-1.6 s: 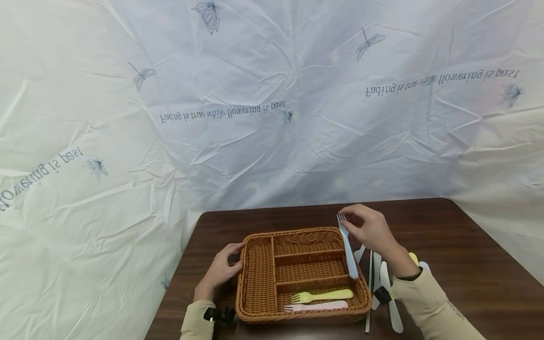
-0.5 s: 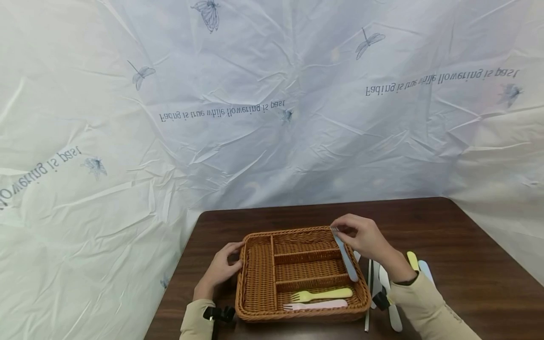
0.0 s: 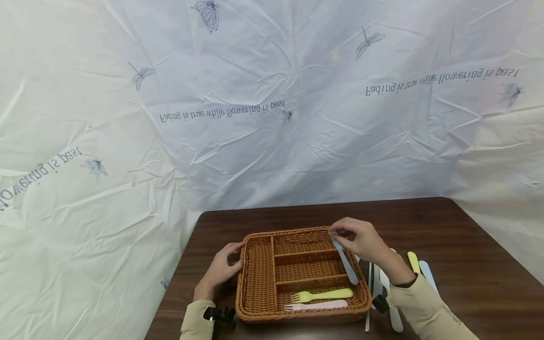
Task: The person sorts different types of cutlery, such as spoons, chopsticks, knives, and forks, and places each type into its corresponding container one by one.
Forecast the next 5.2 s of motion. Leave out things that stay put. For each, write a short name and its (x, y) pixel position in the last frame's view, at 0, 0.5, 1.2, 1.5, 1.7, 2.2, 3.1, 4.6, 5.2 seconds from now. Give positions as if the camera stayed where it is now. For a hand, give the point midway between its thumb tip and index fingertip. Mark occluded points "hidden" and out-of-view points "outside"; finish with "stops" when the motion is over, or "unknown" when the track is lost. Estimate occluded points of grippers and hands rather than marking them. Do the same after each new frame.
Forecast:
light blue plastic fork: (343, 258) (342, 263) (341, 268) (341, 270) (339, 272) (323, 291) stops
right hand: (334, 238) (332, 243) (329, 251) (328, 255) (328, 258) (329, 260) (339, 247) (373, 235) (384, 236)

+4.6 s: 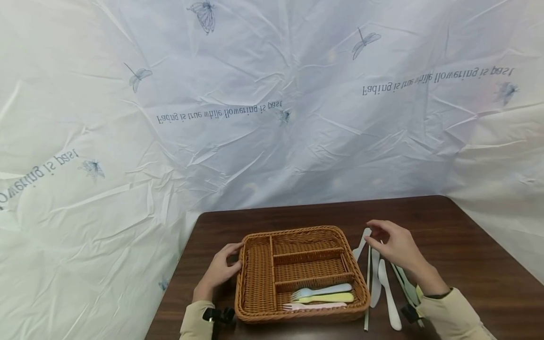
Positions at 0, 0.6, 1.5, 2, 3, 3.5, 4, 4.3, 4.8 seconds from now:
right hand: (371, 234) (382, 235) (392, 242) (395, 247) (398, 255) stops

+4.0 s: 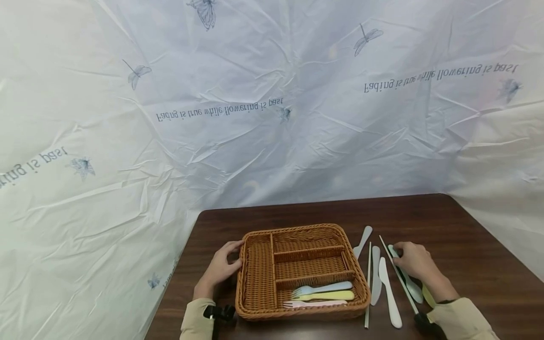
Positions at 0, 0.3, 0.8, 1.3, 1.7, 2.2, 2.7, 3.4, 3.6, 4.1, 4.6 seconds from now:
pale green plastic spoon: (405, 275) (407, 275) (407, 271) (403, 263) (393, 250) (378, 241) (367, 236) (351, 234) (346, 234) (335, 237) (325, 241)
right hand: (400, 255) (399, 255) (399, 253) (392, 244) (381, 236) (366, 229) (355, 227) (338, 227) (333, 228) (321, 232) (310, 239)

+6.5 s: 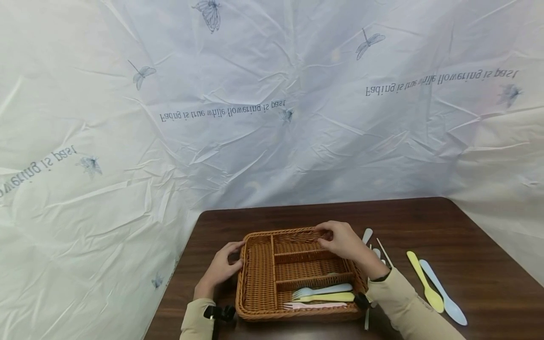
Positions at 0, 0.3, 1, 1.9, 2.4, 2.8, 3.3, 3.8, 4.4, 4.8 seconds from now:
right hand: (319, 237) (326, 235) (342, 231) (364, 230) (373, 229) (381, 231) (385, 232) (393, 236) (399, 241) (401, 243)

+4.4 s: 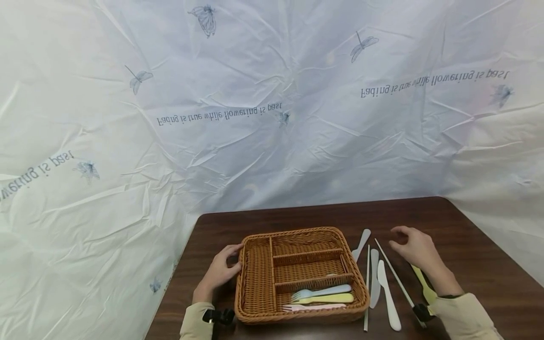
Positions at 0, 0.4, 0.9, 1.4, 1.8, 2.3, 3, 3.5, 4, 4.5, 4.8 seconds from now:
right hand: (396, 240) (399, 243) (402, 246) (407, 251) (407, 254) (407, 257) (410, 259) (413, 260) (409, 259) (408, 256) (405, 250)

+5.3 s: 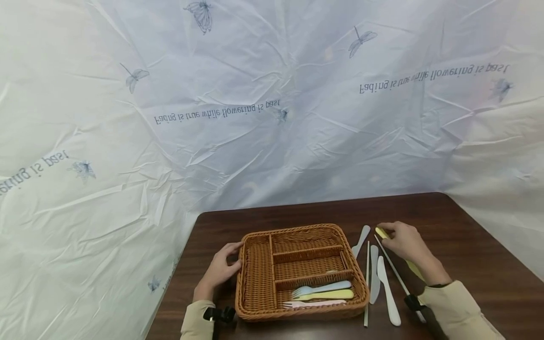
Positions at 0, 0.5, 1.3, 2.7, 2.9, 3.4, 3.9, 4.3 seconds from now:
yellow plastic spoon: (403, 256) (375, 243) (351, 236) (325, 242) (323, 243) (317, 246) (314, 249) (311, 261)
right hand: (385, 235) (357, 227) (330, 225) (304, 237) (302, 238) (297, 244) (292, 248) (292, 245)

